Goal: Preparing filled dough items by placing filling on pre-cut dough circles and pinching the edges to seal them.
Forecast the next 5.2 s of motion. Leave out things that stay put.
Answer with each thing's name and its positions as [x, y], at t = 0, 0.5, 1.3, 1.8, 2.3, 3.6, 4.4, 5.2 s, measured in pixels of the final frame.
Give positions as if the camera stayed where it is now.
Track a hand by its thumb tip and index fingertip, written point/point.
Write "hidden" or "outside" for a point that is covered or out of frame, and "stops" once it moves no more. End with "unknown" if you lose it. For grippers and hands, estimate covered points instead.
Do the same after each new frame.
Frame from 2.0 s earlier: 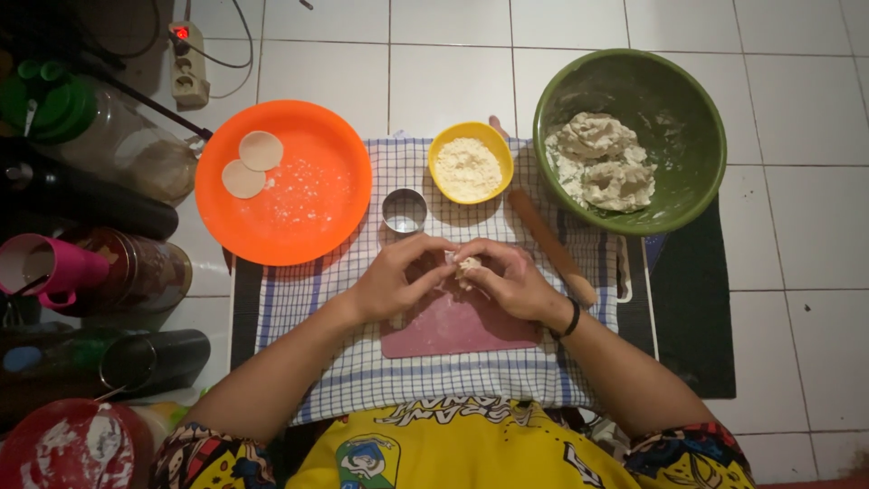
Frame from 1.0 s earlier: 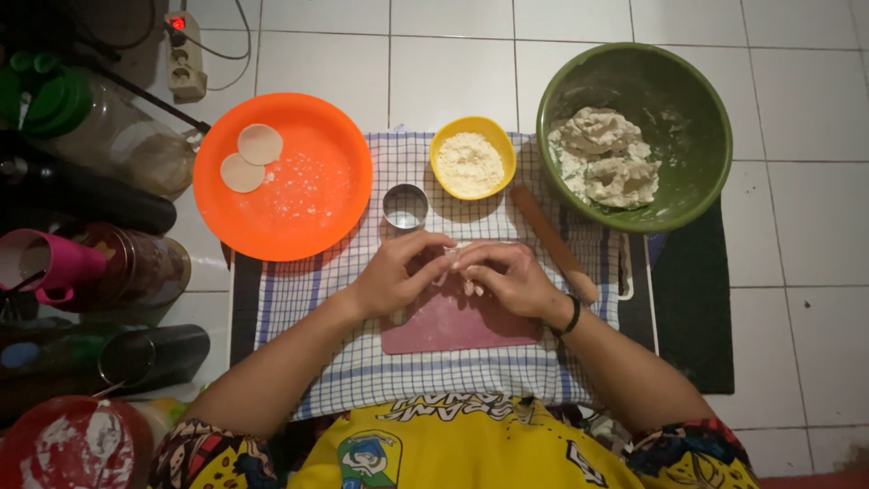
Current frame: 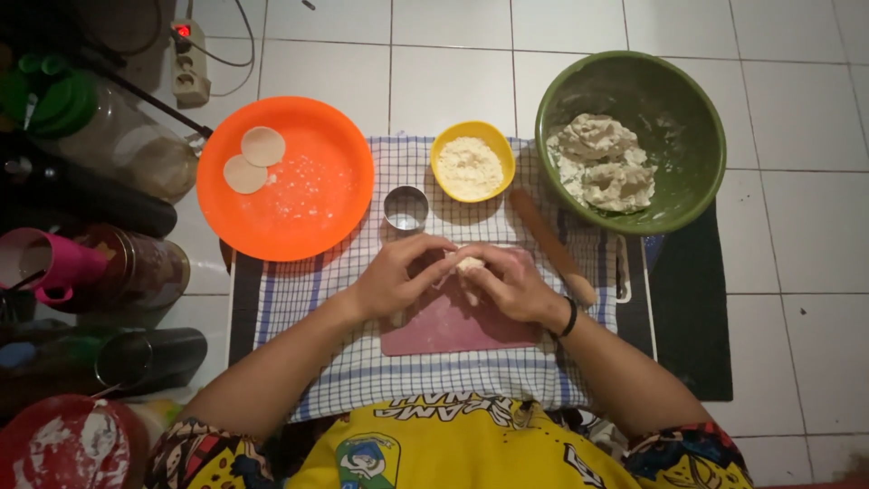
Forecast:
right hand: [466, 268]/[449, 265] [468, 263]/[456, 275] [474, 268]/[456, 272] [474, 272]/[456, 279] [465, 280]/[447, 255] [457, 276]/[448, 234] [460, 278]/[449, 259] [457, 287]/[455, 279]

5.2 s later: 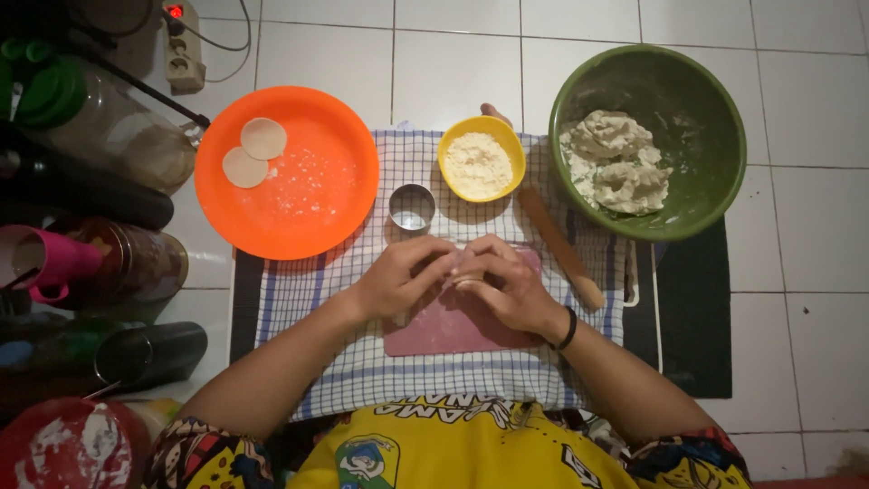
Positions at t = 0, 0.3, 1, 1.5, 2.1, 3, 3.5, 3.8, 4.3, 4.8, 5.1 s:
left hand: [452, 261]/[461, 258] [458, 275]/[456, 277] [463, 295]/[458, 282] [459, 276]/[458, 280] [464, 277]/[453, 285] [456, 273]/[442, 291] [452, 273]/[448, 287] [458, 275]/[446, 291] [461, 262]/[449, 277] stops
right hand: [460, 283]/[457, 275] [455, 288]/[468, 273] [461, 287]/[467, 275] [462, 286]/[467, 282] [457, 286]/[464, 281] [454, 306]/[465, 292] [460, 281]/[462, 285] [453, 300]/[459, 301] [453, 301]/[463, 298] [466, 285]/[470, 297] [462, 288]/[467, 294]

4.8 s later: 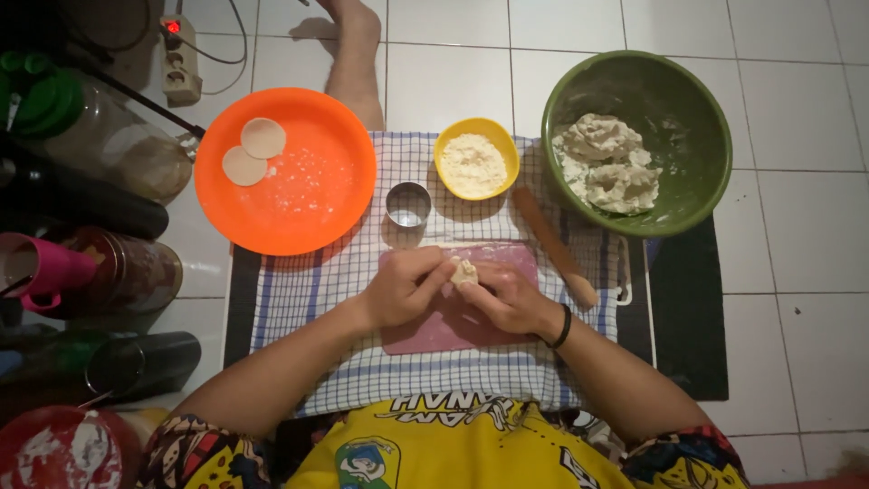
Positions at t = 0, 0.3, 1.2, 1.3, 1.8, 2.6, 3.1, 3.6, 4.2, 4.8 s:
left hand: [455, 263]/[441, 282] [457, 262]/[447, 279] [455, 270]/[461, 261] [456, 269]/[463, 253] [457, 269]/[458, 265] [461, 277]/[466, 259] [458, 276]/[454, 276] [459, 271]/[456, 270] [459, 277]/[457, 275] [455, 265]/[457, 262]
right hand: [461, 288]/[465, 300] [457, 291]/[463, 297] [451, 292]/[457, 292] [452, 286]/[456, 284] [458, 280]/[459, 280] [454, 284]/[472, 297] [449, 291]/[465, 291] [456, 281]/[465, 294] [453, 286]/[469, 297] [447, 297]/[462, 292]

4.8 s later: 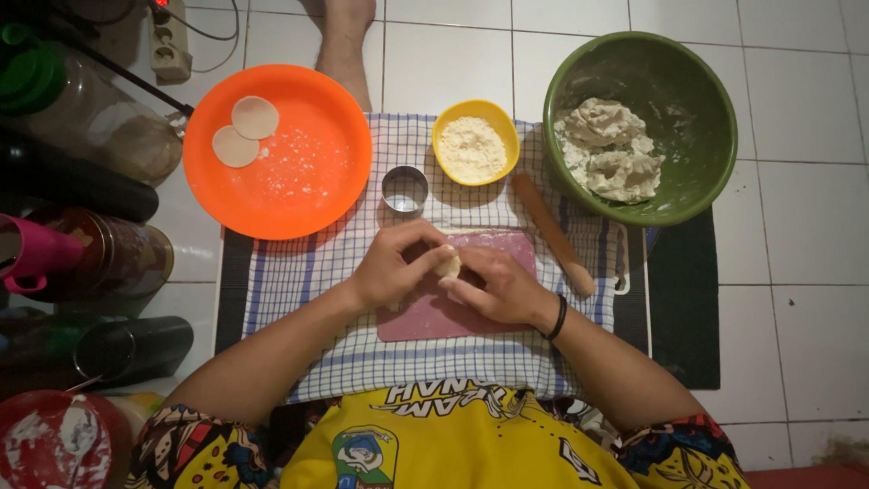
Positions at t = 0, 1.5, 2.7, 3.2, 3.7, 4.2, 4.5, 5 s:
right hand: [443, 285]/[459, 281] [452, 266]/[454, 265] [453, 280]/[459, 276] [446, 280]/[459, 275] [447, 276]/[457, 281] [449, 275]/[460, 280] stops

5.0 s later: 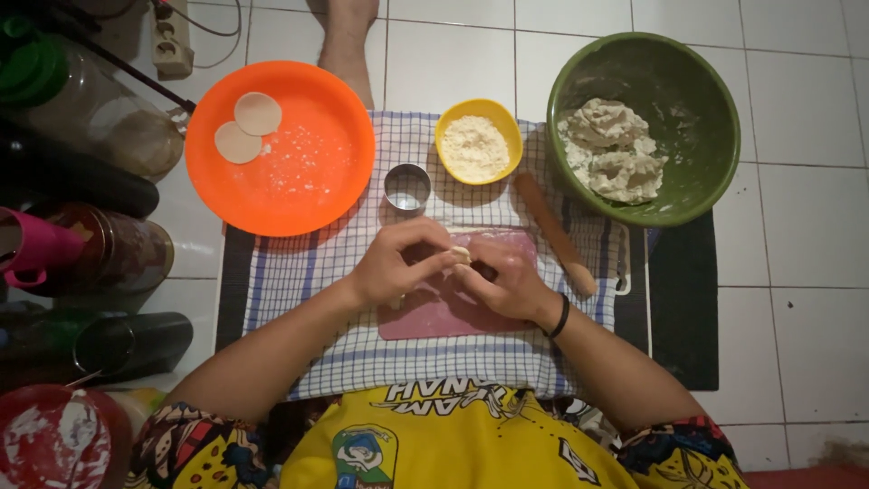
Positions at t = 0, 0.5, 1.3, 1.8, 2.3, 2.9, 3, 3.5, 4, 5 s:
small piece of dough: [459, 254] [458, 254] [453, 257] [459, 262] [463, 261] [457, 274] [456, 270] [452, 263] stops
left hand: [458, 263]/[455, 253] [457, 258]/[462, 243] [456, 256]/[458, 252] [460, 264]/[461, 258] [463, 271]/[462, 256] [462, 273]/[462, 271] [459, 270]/[458, 267] [456, 260]/[458, 250] [456, 256]/[449, 248] [458, 253]/[460, 246]
right hand: [452, 268]/[471, 274] [451, 266]/[464, 274] [457, 266]/[463, 273] [449, 275]/[453, 269] [457, 273]/[461, 278] [454, 280]/[467, 290] [454, 277]/[460, 287] [466, 270]/[464, 285] [464, 259]/[456, 264] [452, 272]/[452, 265]

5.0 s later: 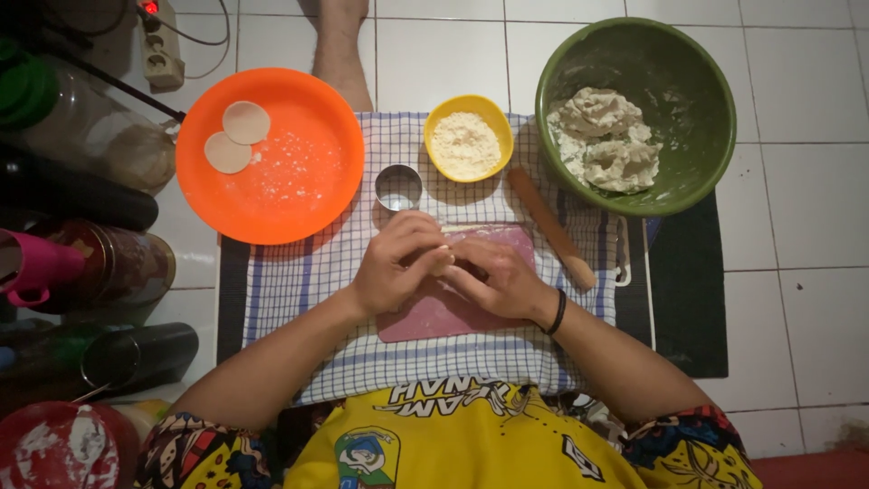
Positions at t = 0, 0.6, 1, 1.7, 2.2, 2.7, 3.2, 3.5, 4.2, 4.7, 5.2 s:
left hand: [449, 251]/[451, 244] [452, 264]/[461, 256] [450, 260]/[462, 256] [459, 271]/[463, 243] [461, 259]/[472, 239] [462, 261]/[467, 232] [450, 258]/[456, 250] [456, 262]/[460, 252] [452, 267]/[460, 239] [455, 264]/[462, 241] [461, 267]/[466, 249]
right hand: [444, 271]/[444, 263] [445, 289]/[446, 254] [449, 279]/[453, 250] [457, 267]/[458, 254] [455, 268]/[449, 221] [471, 252]/[450, 230] [449, 283]/[440, 240] [451, 276]/[448, 263] [455, 264]/[454, 272] [455, 261]/[460, 281] [469, 257]/[458, 284]

